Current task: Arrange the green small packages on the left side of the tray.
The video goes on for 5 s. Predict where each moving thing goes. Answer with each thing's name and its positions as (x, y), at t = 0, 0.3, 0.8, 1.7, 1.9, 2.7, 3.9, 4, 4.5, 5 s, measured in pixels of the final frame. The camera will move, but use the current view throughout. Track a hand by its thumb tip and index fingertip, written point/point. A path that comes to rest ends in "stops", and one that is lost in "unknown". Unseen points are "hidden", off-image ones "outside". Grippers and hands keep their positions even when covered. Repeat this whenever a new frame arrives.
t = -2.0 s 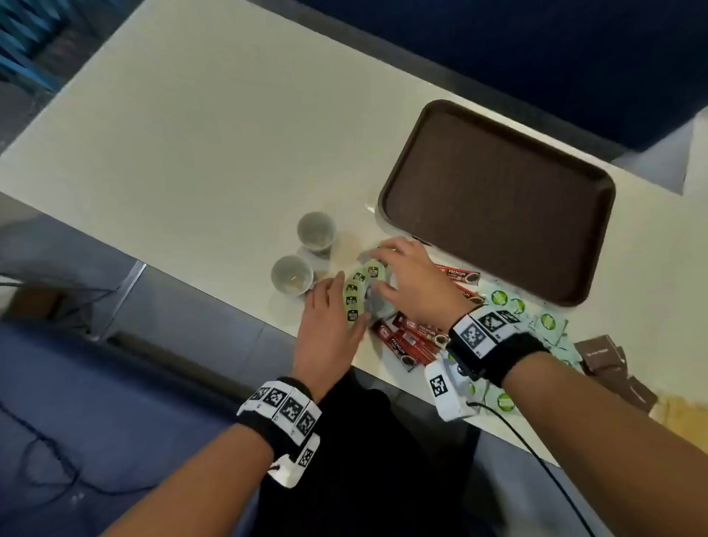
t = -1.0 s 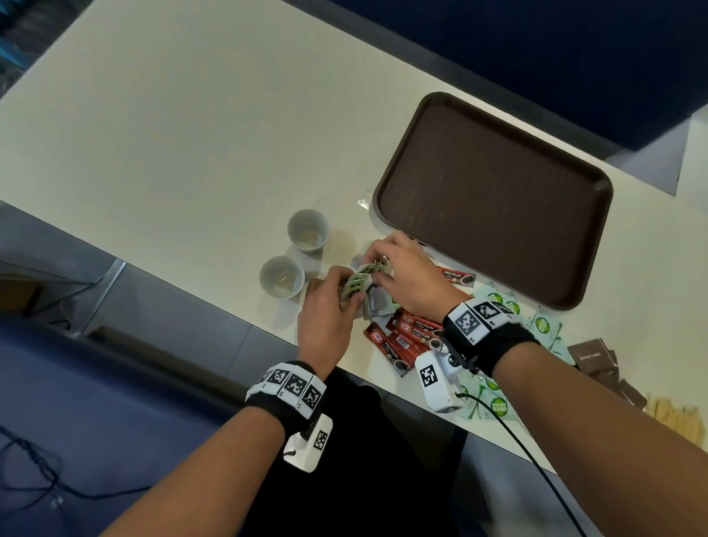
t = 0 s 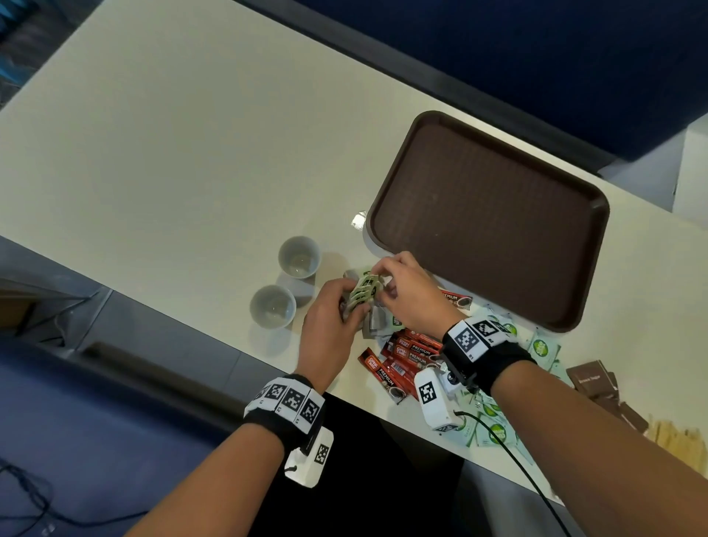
bunch of green tea bags: (363, 290) (362, 290) (371, 274) (426, 137) (428, 127) (406, 102) (398, 99) (398, 99) (400, 103) (409, 95)
green-tagged tea bag: hidden hidden hidden hidden hidden (454, 116) (436, 110) stops
green-tagged tea bag: hidden hidden hidden hidden hidden (446, 60) (436, 55) (436, 55) (437, 60) (448, 46)
left hand: (369, 305)/(358, 289) (370, 300)/(361, 287) (372, 287)/(363, 273) (435, 145)/(427, 135) (436, 133)/(430, 123) (415, 110)/(411, 105) (406, 107)/(403, 100) (406, 107)/(403, 100) (409, 110)/(404, 104) (419, 103)/(415, 97)
right hand: (379, 292)/(371, 274) (376, 296)/(369, 261) (382, 284)/(389, 270) (458, 147)/(447, 145) (455, 138)/(450, 135) (464, 119)/(465, 119) (439, 106)/(439, 98) (439, 106)/(440, 96) (444, 106)/(445, 104) (428, 103)/(426, 98)

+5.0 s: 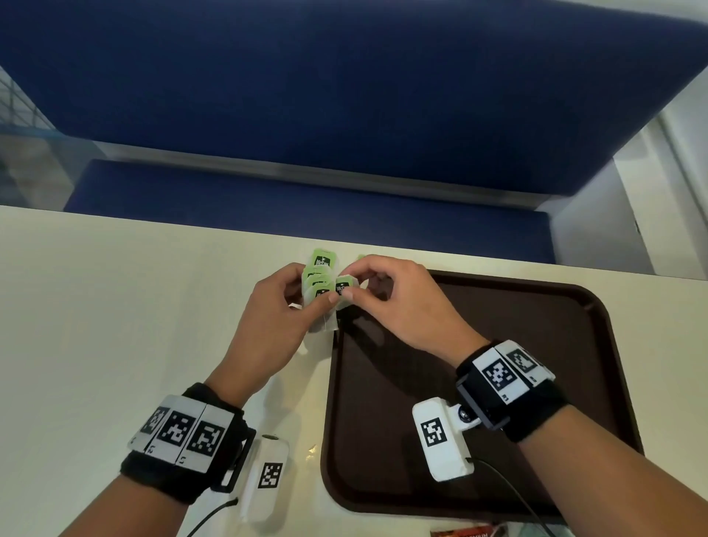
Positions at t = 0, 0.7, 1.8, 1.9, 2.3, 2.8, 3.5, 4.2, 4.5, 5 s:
bunch of green tea bags: (320, 283) (314, 288) (321, 300) (316, 303) (311, 306) (314, 306) (336, 304) (312, 298) (313, 304) (315, 304)
green-tagged tea bag: (344, 289) (361, 286) stops
green-tagged tea bag: hidden hidden (367, 265) (370, 275) (359, 303) (360, 297) (360, 292) stops
green-tagged tea bag: hidden hidden hidden hidden hidden hidden (351, 295) (354, 326) (361, 315) (358, 308)
left hand: (336, 292)/(329, 281) (329, 292)/(320, 284) (331, 301)/(332, 286) (325, 302)/(327, 291) (320, 306)/(320, 294) (325, 307)/(323, 295) (345, 301)/(343, 281) (318, 296)/(317, 280) stops
right hand: (348, 287)/(343, 280) (365, 281)/(366, 273) (381, 257)/(376, 255) (382, 264)/(378, 261) (365, 291)/(359, 286) (369, 284)/(367, 267) (365, 287)/(367, 285) (356, 309)/(356, 306) (362, 301)/(359, 297) (363, 289)/(367, 274)

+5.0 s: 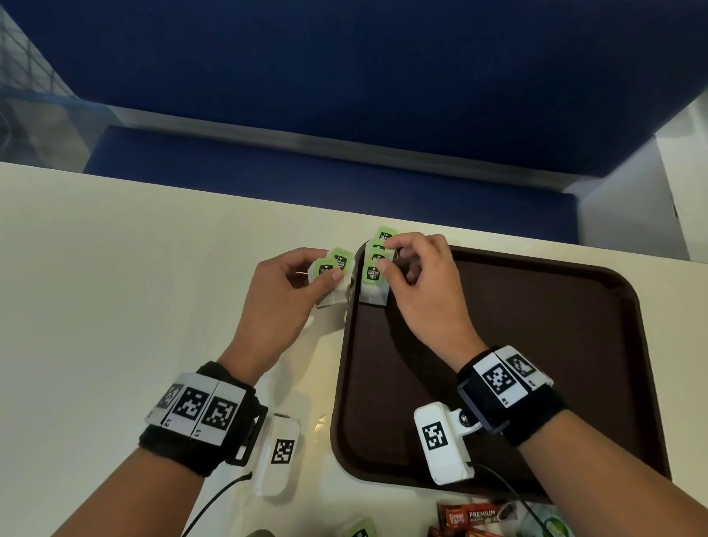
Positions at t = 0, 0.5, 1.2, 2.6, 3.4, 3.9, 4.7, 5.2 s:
green-tagged tea bag: hidden (374, 260) (371, 296) (373, 284) stops
left hand: (335, 269)/(334, 253) (339, 271)/(340, 260) (336, 276)/(325, 255) (328, 290)/(330, 274) (353, 339)/(360, 327) (126, 393)/(143, 367) (156, 511)/(175, 494) outside
right hand: (380, 261)/(384, 246) (390, 250)/(385, 247) (374, 282)/(370, 273) (374, 296)/(367, 294) (395, 326)/(384, 317) outside outside outside

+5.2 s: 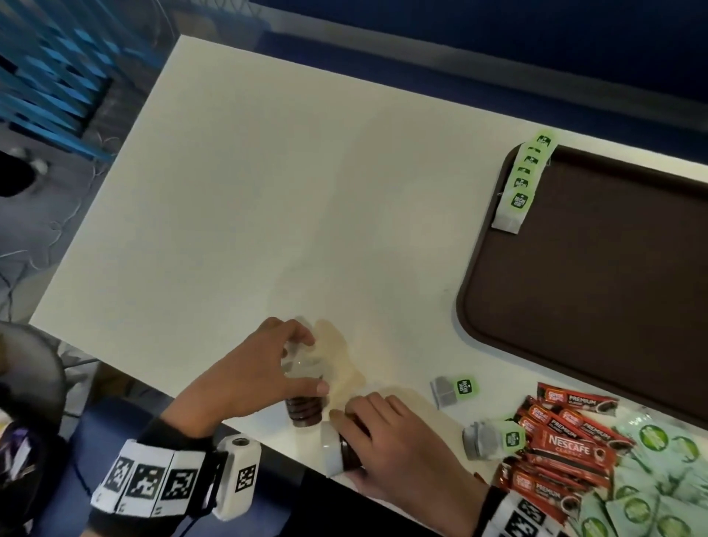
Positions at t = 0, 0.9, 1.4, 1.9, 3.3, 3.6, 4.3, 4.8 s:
green-tagged tea bag: (455, 389) (455, 389) (455, 389) (474, 387) (514, 308) (563, 293) (540, 245) (490, 234)
small clump of green tea bags: (494, 440) (494, 440) (494, 440) (492, 441) (567, 359) (605, 334) (583, 261) (531, 248)
green-tagged tea bag: hidden hidden hidden hidden hidden hidden (614, 238) (582, 208)
brown paper cup: (304, 390) (337, 357) (342, 362) stops
brown paper cup: (342, 447) (362, 458) (372, 472) (372, 472) (372, 472) (372, 472) hidden hidden
left hand: (327, 388)/(316, 344) (357, 397)/(353, 342) (381, 410)/(355, 323) (476, 387)/(497, 358) (531, 313)/(542, 317) (569, 295)/(590, 300) (599, 258)/(573, 236) (534, 230)/(519, 218)
right hand: (351, 472)/(337, 425) (348, 485)/(374, 418) (521, 437)/(512, 400) (496, 457)/(489, 416) (563, 382)/(562, 356) (615, 349)/(602, 319) (618, 254)/(607, 244) (590, 213)/(590, 195)

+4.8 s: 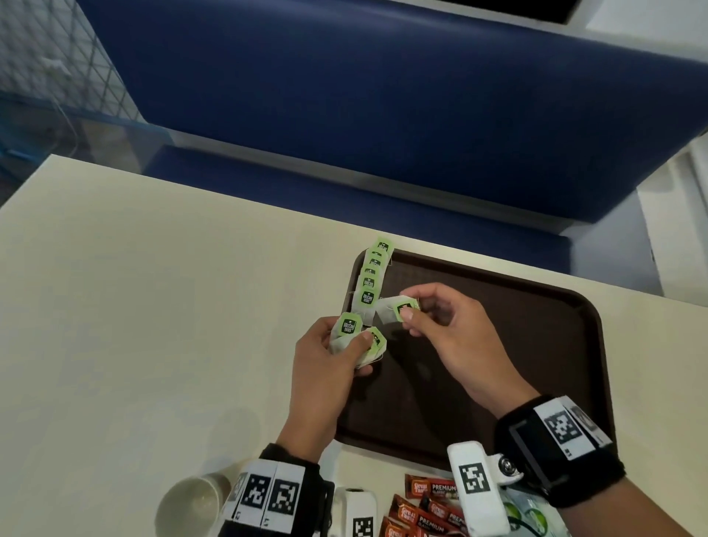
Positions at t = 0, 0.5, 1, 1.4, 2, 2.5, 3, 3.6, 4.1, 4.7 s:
green-tagged tea bag: (346, 330) (312, 309) (305, 302) (304, 300) (326, 299) (302, 302) (307, 307) (319, 305) (322, 303) (314, 314)
small clump of green tea bags: (373, 343) (340, 318) (331, 308) (331, 306) (351, 312) (324, 314) (326, 321) (341, 320) (368, 329) (353, 346)
green-tagged tea bag: (397, 309) (381, 325) (364, 317) (362, 317) (363, 312) stops
left hand: (368, 328)/(357, 317) (334, 304)/(324, 297) (325, 298)/(315, 289) (325, 297)/(316, 289) (345, 299)/(337, 290) (319, 300)/(311, 294) (324, 305)/(317, 300) (337, 302)/(332, 300) (316, 295)/(329, 301) (308, 307)/(311, 308)
right hand: (406, 312)/(402, 297) (382, 311)/(376, 309) (364, 306)/(358, 299) (362, 305)/(361, 291) (363, 299)/(357, 296) (374, 312)/(372, 313) (357, 318)/(356, 316) (349, 311)/(346, 306) (382, 321)/(383, 320) (364, 336)/(360, 333)

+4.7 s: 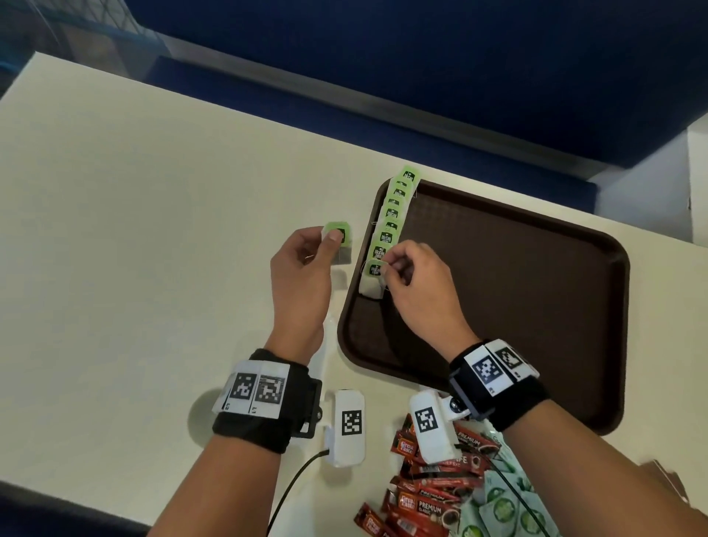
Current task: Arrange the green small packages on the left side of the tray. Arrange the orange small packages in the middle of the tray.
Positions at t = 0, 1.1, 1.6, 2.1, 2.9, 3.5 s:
green-tagged tea bag: (337, 240) (374, 296) (374, 289) (373, 288) (380, 297) (380, 297)
bunch of orange-red coffee sachets: (426, 487) (426, 487) (426, 487) (426, 487) (438, 497) (429, 477)
left hand: (331, 232)/(335, 234) (352, 244)/(352, 243) (354, 255)/(351, 249) (361, 261)/(358, 252) (449, 432)/(454, 416) (415, 455)/(400, 415)
right hand: (386, 267)/(383, 264) (381, 288)/(381, 286) (382, 284)/(385, 280) (386, 279)/(395, 270) (453, 489)/(462, 431) (425, 500)/(448, 400)

